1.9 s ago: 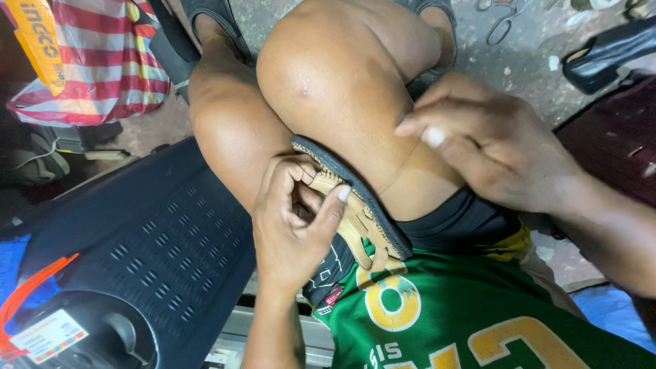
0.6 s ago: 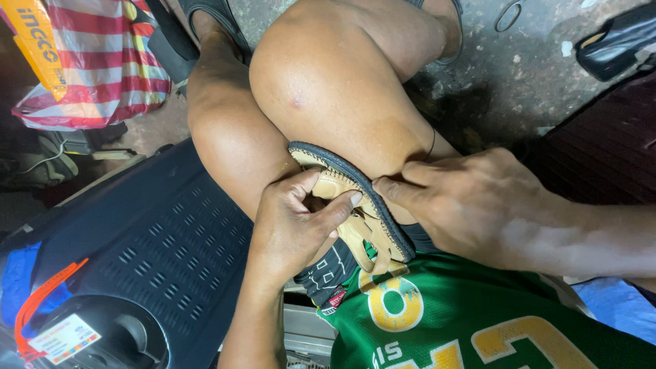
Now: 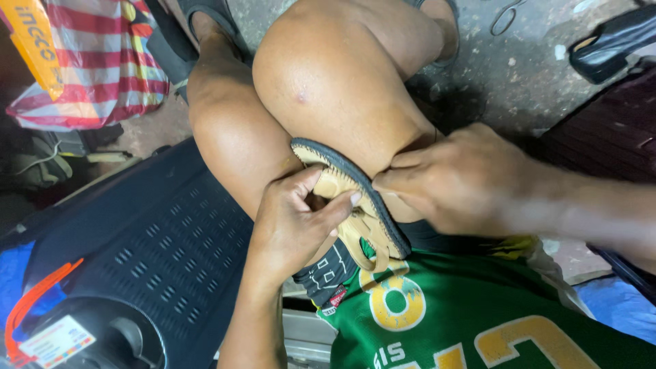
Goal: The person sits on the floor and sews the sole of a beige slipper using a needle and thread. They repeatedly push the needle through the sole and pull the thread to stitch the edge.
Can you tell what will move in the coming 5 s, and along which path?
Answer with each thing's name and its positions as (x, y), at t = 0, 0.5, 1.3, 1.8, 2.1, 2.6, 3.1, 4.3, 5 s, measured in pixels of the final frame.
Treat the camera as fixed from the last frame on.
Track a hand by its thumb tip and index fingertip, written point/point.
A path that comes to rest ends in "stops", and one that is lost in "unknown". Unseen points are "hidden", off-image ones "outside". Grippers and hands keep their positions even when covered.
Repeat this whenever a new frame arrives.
beige slipper with black sole: (361, 210) (359, 211) (358, 211) (355, 209) (356, 206) (357, 205) (359, 206) (361, 195) (380, 185)
stitching awl with yellow handle: (383, 191) (390, 190) (387, 194) (385, 193) (384, 193) (386, 195) (395, 190) (434, 170) (471, 135)
black thread: (435, 135) hidden hidden hidden hidden hidden hidden (303, 237) (235, 248)
left hand: (359, 195)/(354, 192) (353, 204)/(345, 206) (357, 210)/(354, 204) (355, 206)/(347, 202) (358, 205)/(348, 205) (360, 204)/(356, 196) (361, 206)/(353, 201) (229, 260)/(238, 259) (334, 197)/(318, 155)
right hand: (421, 196)/(378, 183) (397, 197)/(376, 189) (387, 200)/(374, 194) (390, 200)/(378, 191) (388, 204)/(373, 193) (397, 199)/(380, 188) (421, 193)/(377, 185) (405, 184)/(410, 175) (442, 162)/(445, 152)

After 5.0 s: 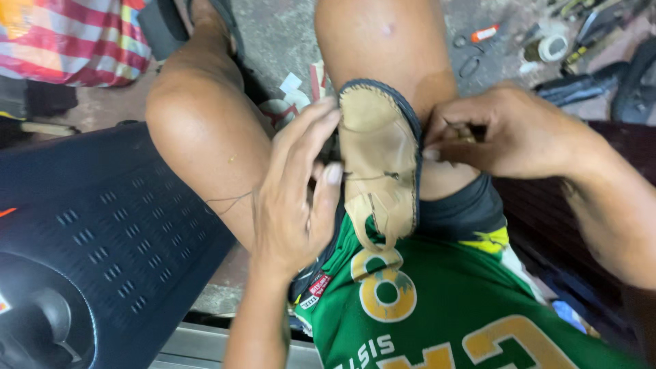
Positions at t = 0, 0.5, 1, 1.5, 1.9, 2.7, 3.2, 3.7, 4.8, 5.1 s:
beige slipper with black sole: (379, 164) (375, 175) (365, 204) (349, 219) (344, 215) (336, 207) (337, 211) (341, 222) (352, 177) (363, 160)
stitching awl with yellow handle: (459, 133) (456, 149) (429, 165) (404, 177) (396, 179) (394, 174) (392, 177) (387, 180) (424, 146) (441, 131)
black thread: (230, 201) (230, 201) (230, 201) (230, 201) (283, 163) hidden hidden hidden (212, 212) (201, 206)
left hand: (341, 162)/(336, 114) (355, 135)/(343, 138) (353, 219)/(361, 217) (329, 217)/(347, 234) (292, 202)/(319, 202) (272, 212)/(281, 185) (316, 225)/(310, 220) (314, 234)/(344, 226) outside outside
right hand: (432, 156)/(434, 148) (429, 167)/(421, 155) (401, 192)/(397, 180) (379, 200)/(378, 191) (378, 202)/(380, 191) (378, 195)/(369, 187) (372, 197)/(371, 189) (370, 201)/(362, 195) (406, 172)/(393, 165) (423, 152)/(415, 151)

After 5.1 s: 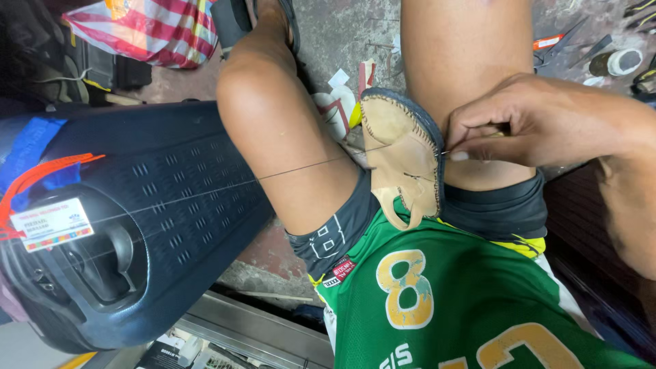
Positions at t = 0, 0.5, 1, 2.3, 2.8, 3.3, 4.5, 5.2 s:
beige slipper with black sole: (402, 156) (386, 171) (387, 167) (410, 226) (401, 191) (404, 185) (398, 197) (396, 201)
stitching awl with yellow handle: (486, 134) (462, 152) (472, 144) (488, 198) (468, 152) (481, 146) (457, 172) (434, 185)
black thread: (246, 182) (310, 134) (307, 143) hidden hidden (291, 143) hidden hidden
left hand: (78, 269)/(52, 261) (324, 170)/(302, 115) (284, 164)/(275, 142) (374, 224)/(380, 205) (338, 152)/(342, 141) (344, 177)/(345, 139) (374, 179)/(362, 181) (376, 182)/(367, 186)
right hand: (465, 153)/(456, 152) (445, 176)/(430, 168) (451, 166)/(433, 159) (473, 216)/(462, 216) (446, 176)/(431, 170) (466, 168)/(443, 162) (446, 190)/(432, 179) (435, 186)/(429, 183)

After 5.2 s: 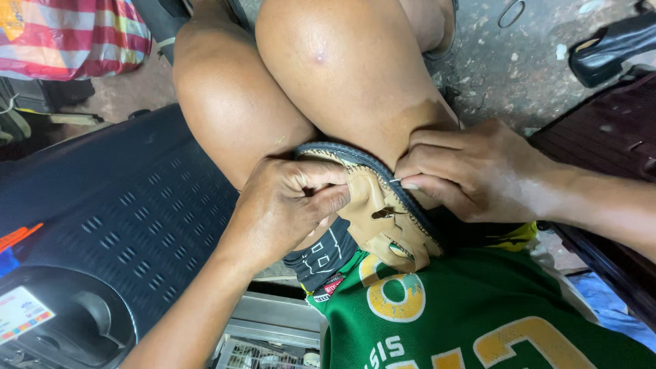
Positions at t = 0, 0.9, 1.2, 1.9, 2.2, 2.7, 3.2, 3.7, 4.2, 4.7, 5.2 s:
beige slipper with black sole: (375, 207) (378, 201) (380, 195) (382, 196) (380, 199) (382, 201) (382, 201) (373, 195) (372, 195) (373, 194) (363, 193)
stitching awl with yellow handle: (415, 177) (424, 161) (427, 155) (464, 137) (462, 145) (452, 160) (463, 150) (417, 172) (428, 178) (436, 183) (427, 174)
black thread: hidden hidden hidden (411, 157) (421, 158) (392, 179) (386, 177) (408, 205) (431, 131) (421, 150) (402, 165)
left hand: (349, 191)/(341, 196) (348, 185)/(339, 186) (347, 180)/(344, 177) (360, 182)/(354, 151) (408, 177)/(402, 164) (369, 192)/(365, 152) (342, 192)/(346, 147) (434, 211)/(394, 111) (448, 221)/(389, 101) (434, 208)/(362, 101) (321, 198)/(295, 180)
right hand: (416, 180)/(409, 176) (442, 172)/(423, 167) (417, 174)/(444, 144) (454, 171)/(499, 139) (439, 183)/(471, 149) (432, 187)/(431, 169) (430, 184)/(436, 175) (402, 180)/(401, 165) (496, 100)/(481, 84) (463, 176)/(419, 143) (397, 215)/(396, 149)

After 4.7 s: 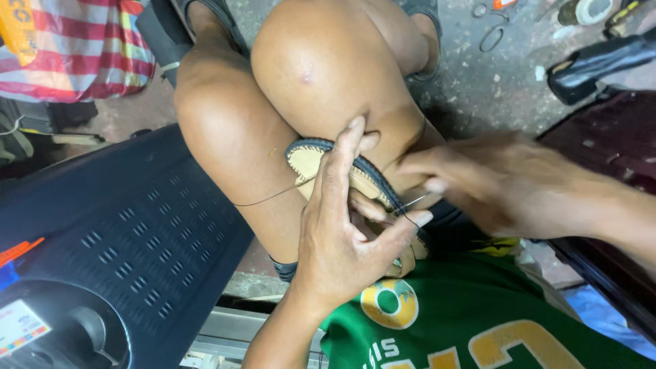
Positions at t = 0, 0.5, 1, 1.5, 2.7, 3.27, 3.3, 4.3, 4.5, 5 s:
beige slipper with black sole: (364, 205) (356, 206) (357, 204) (356, 204) (347, 202) (359, 203) (359, 203) (363, 209) stops
stitching awl with yellow handle: (426, 196) (417, 187) (414, 179) (423, 190) hidden (402, 167) (407, 159) (389, 193) (386, 192) hidden
black thread: (410, 164) (394, 177) (259, 184) (394, 174) (416, 117) (298, 159) (290, 162) (405, 118) stops
left hand: (422, 218)/(352, 118) (315, 211)/(290, 194) (181, 177)/(168, 202) (306, 193)/(281, 198) (328, 191)/(294, 197) (306, 176)/(292, 178) (303, 178)/(296, 169) (345, 194)/(345, 190) (346, 194)/(348, 190) (351, 191)/(348, 192)
right hand: (451, 188)/(409, 158) (389, 227)/(387, 163) (380, 212)/(378, 157) (397, 238)/(374, 145) (348, 188)/(372, 189) (379, 142)/(387, 161) (383, 140)/(388, 161) (419, 202)/(373, 181) (428, 205)/(377, 184) (427, 204)/(382, 173)

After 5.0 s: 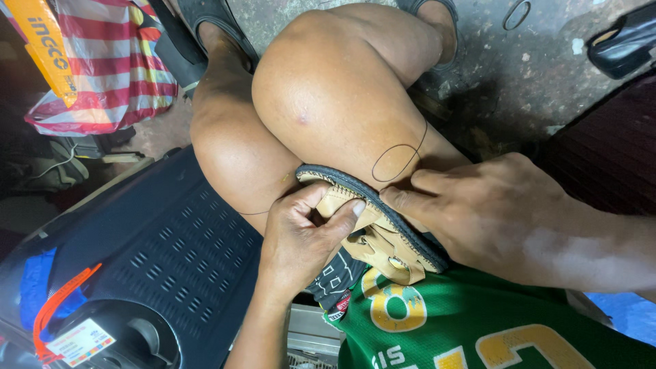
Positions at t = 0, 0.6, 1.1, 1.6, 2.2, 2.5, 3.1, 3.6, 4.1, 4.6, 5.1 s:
stitching awl with yellow handle: hidden hidden (393, 196) (393, 197) (391, 196) (388, 197) (383, 203) (423, 180) stops
black thread: (398, 161) (398, 161) (398, 161) (398, 161) (398, 161) (398, 161) (398, 161) (280, 214) (323, 198) (385, 174) (396, 166)
left hand: (360, 206)/(359, 206) (356, 202)/(354, 204) (356, 211)/(359, 205) (360, 220)/(361, 209) (360, 216)/(360, 209) (358, 213)/(357, 209) (361, 215)/(355, 217) (243, 221)/(259, 226) (311, 204)/(299, 169) (244, 221)/(260, 225) (329, 196)/(332, 184)
right hand: (438, 215)/(391, 186) (416, 217)/(386, 183) (408, 198)/(381, 193) (393, 207)/(381, 205) (389, 208)/(376, 201) (393, 207)/(372, 199) (388, 208)/(396, 202) outside outside outside (462, 358)/(426, 327)

